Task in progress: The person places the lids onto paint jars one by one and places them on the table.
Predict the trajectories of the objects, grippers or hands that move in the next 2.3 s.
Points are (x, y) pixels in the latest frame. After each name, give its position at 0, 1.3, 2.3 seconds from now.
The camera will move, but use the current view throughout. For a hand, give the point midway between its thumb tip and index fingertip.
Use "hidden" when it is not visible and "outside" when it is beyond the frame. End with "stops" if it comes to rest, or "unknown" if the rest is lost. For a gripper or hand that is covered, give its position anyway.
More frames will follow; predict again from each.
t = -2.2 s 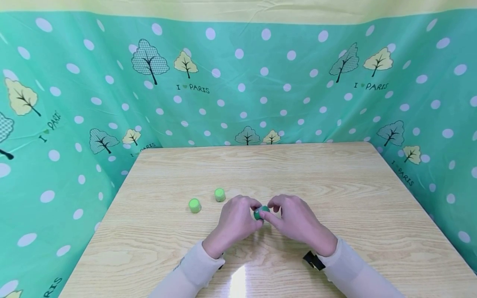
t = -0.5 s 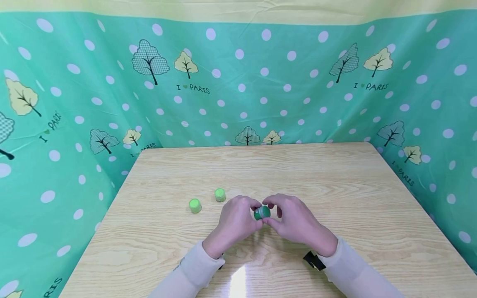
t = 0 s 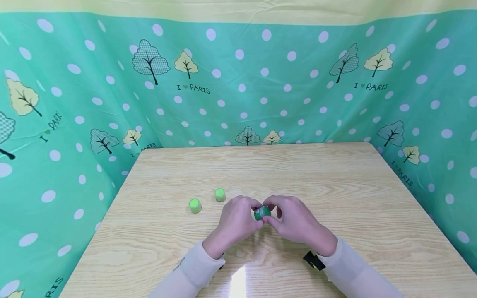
dark green paint jar: (258, 214) (257, 213) (245, 212)
dark green jar lid: (266, 211) (264, 209) (249, 211)
left hand: (262, 218) (259, 216) (244, 217)

